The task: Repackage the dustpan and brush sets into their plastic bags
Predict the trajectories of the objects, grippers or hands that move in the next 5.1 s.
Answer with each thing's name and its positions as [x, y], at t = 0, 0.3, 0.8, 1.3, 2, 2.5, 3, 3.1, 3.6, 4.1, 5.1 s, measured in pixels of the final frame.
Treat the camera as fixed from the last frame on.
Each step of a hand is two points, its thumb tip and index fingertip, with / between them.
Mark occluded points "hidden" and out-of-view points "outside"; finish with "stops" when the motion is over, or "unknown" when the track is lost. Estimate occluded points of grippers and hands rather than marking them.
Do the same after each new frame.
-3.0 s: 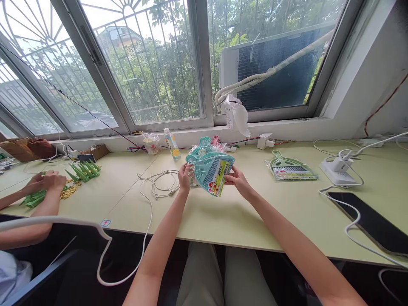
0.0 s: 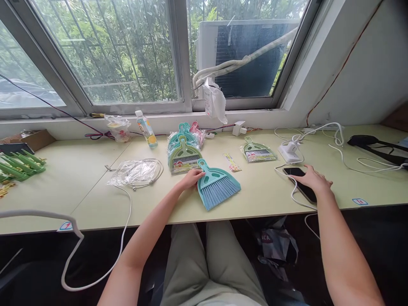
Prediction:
teal plastic dustpan: [217, 186] [217, 187] [217, 187] [216, 186] [209, 181] [213, 182] [211, 186] [211, 186] [212, 185] [210, 182] [218, 185]
teal hand brush: [216, 184] [216, 185] [216, 185] [215, 184] [206, 177] [217, 172] [236, 170] [239, 172] [238, 172] [234, 159] [219, 183]
left hand: [207, 173]/[200, 180] [207, 173]/[200, 180] [207, 173]/[200, 180] [207, 173]/[199, 179] [199, 165]/[197, 173] [201, 166]/[197, 175] [199, 173]/[193, 178] [199, 173]/[194, 179] [196, 167]/[192, 175] [195, 171]/[190, 178] [198, 176]/[200, 168]
right hand: [290, 173]/[305, 167] [291, 173]/[307, 171] [291, 174]/[304, 171] [296, 169]/[304, 165] [205, 169]/[208, 170] [210, 164]/[212, 167] [232, 162]/[235, 162] [232, 165]/[236, 164] [231, 166]/[235, 165] [231, 152]/[234, 151] [210, 178]/[213, 176]

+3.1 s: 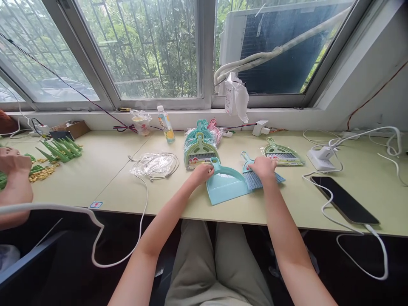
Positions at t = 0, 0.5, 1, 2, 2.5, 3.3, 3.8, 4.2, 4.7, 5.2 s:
teal plastic dustpan: [226, 184] [227, 184] [225, 180] [234, 185] [234, 185] [235, 184] [227, 168] [221, 161] [215, 155] [211, 151]
teal hand brush: [257, 173] [257, 174] [253, 159] [235, 183] [234, 183] [234, 183] [226, 166] [220, 159] [214, 154] [211, 150]
colorful paper label card: [257, 162] [257, 162] [257, 162] [257, 162] [257, 162] [257, 162] [257, 162] [257, 162] [247, 166] [250, 151]
left hand: [214, 170]/[209, 176] [211, 164]/[207, 172] [210, 168]/[205, 174] [213, 174]/[216, 166] [210, 169]/[218, 169] [210, 172]/[216, 173] [218, 162]/[221, 155] [213, 163]/[213, 155] [212, 162]/[208, 153] [210, 159]/[206, 153]
right hand: [250, 166]/[254, 165] [249, 167]/[253, 166] [251, 151]/[254, 150] [225, 176]/[229, 175] [224, 175]/[227, 174] [225, 177]/[228, 176] [226, 156]/[227, 157] [249, 157]/[246, 151] [240, 167]/[241, 158] [242, 149]/[239, 153]

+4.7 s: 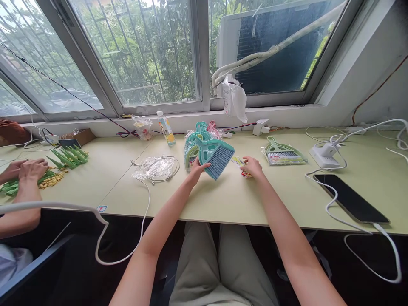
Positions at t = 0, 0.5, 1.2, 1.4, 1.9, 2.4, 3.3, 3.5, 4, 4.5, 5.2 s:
teal plastic dustpan: [214, 156] [210, 153] [213, 154] [212, 153] [212, 153] [212, 152] [218, 149] [219, 149] [220, 148] [219, 150] [218, 155]
teal hand brush: [214, 156] [210, 152] [212, 152] [212, 151] [211, 152] [211, 151] [216, 148] [217, 148] [219, 147] [218, 149] [217, 154]
colorful paper label card: [242, 167] [238, 152] [221, 160] [223, 161] [221, 159] [219, 156] [226, 153] [227, 156] [231, 154] [228, 155] [227, 158]
clear plastic bag: [156, 169] [156, 169] [156, 169] [156, 169] [156, 169] [156, 169] [156, 169] [154, 170] [171, 147] [186, 150] [190, 147]
left hand: [211, 163]/[207, 155] [209, 161]/[205, 155] [209, 159]/[208, 155] [213, 163]/[210, 155] [213, 164]/[209, 155] [213, 163]/[208, 154] [192, 151]/[189, 145] [177, 159]/[174, 153] [174, 155]/[181, 150] [187, 159]/[195, 155] [185, 157]/[190, 151]
right hand: [241, 167]/[242, 159] [241, 150]/[239, 154] [221, 161]/[224, 161] [221, 160]/[225, 162] [224, 156]/[232, 154] [221, 157]/[221, 158] [227, 157]/[225, 155] stops

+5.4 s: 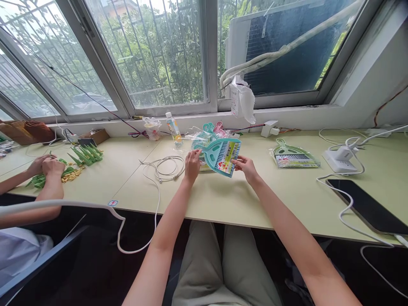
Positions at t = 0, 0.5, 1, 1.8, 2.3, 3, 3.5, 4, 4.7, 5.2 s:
teal plastic dustpan: [221, 156] [219, 155] [221, 150] [221, 151] [222, 151] [225, 155] [227, 155] [231, 155] [234, 153] [241, 150]
teal hand brush: [219, 155] [217, 153] [220, 148] [220, 150] [221, 150] [223, 153] [226, 154] [229, 151] [233, 150] [240, 147]
colorful paper label card: [229, 158] [226, 158] [229, 155] [228, 157] [229, 157] [230, 162] [233, 162] [234, 163] [240, 156] [244, 157]
clear plastic bag: [200, 146] [207, 148] [212, 143] [215, 149] [216, 148] [223, 152] [225, 153] [228, 151] [236, 150] [242, 147]
left hand: [196, 158]/[202, 150] [204, 161]/[211, 154] [189, 150]/[179, 143] [218, 164]/[216, 155] [219, 165]/[219, 157] [221, 170]/[218, 159] [225, 174]/[226, 178] [229, 155]/[227, 152] [233, 158]/[240, 150] [230, 160]/[235, 158]
right hand: [230, 160]/[232, 158] [228, 160]/[229, 158] [230, 158]/[231, 157] [230, 160]/[231, 158] [230, 159]/[231, 157] [238, 155]/[240, 154] [236, 157]/[238, 154] [235, 156]/[237, 154] [236, 156]/[237, 154] [247, 152]/[248, 151]

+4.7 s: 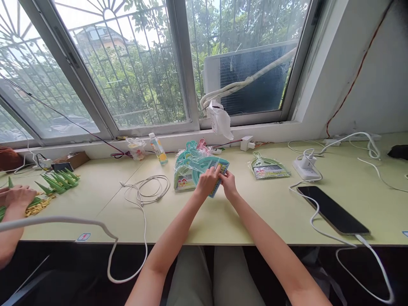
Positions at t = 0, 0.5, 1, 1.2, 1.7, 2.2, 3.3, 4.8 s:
teal plastic dustpan: [215, 170] [220, 167] [222, 163] [223, 162] [223, 162] [220, 165] [205, 164] [217, 163]
teal hand brush: [214, 167] [219, 164] [221, 161] [221, 160] [222, 161] [219, 164] [204, 163] [217, 161]
colorful paper label card: [220, 173] [224, 173] [227, 169] [226, 169] [226, 169] [222, 173] [207, 171] [219, 170]
clear plastic bag: [214, 168] [219, 165] [221, 162] [222, 162] [223, 162] [220, 166] [206, 166] [217, 164]
left hand: [214, 175]/[220, 167] [212, 178]/[217, 175] [219, 182]/[223, 177] [207, 169]/[195, 160] [218, 174]/[218, 169] [214, 174]/[209, 165] [195, 168]/[194, 166] [211, 176]/[210, 161]
right hand: [216, 173]/[218, 171] [226, 168]/[228, 167] [229, 167]/[231, 166] [229, 167]/[231, 165] [230, 167]/[232, 164] [227, 170]/[227, 167] [223, 169]/[221, 167] [236, 166]/[235, 164]

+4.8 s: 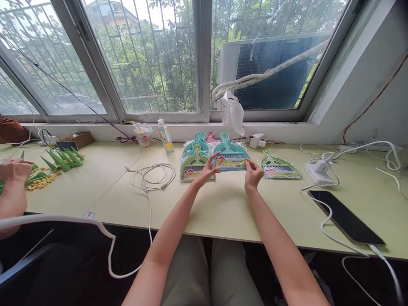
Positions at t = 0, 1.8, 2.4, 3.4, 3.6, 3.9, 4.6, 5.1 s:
left hand: [223, 168]/[221, 153] [212, 160]/[209, 158] [217, 168]/[214, 163] [210, 159]/[210, 161] [214, 162]/[210, 157] [211, 160]/[213, 161] [216, 163]/[211, 159] [219, 167]/[212, 162]
right hand: [248, 161]/[246, 159] [233, 165]/[234, 161] [237, 164]/[240, 161] [233, 165]/[233, 161] [234, 164]/[234, 161] [232, 165]/[233, 162] [232, 165]/[233, 162] [228, 167]/[237, 160]

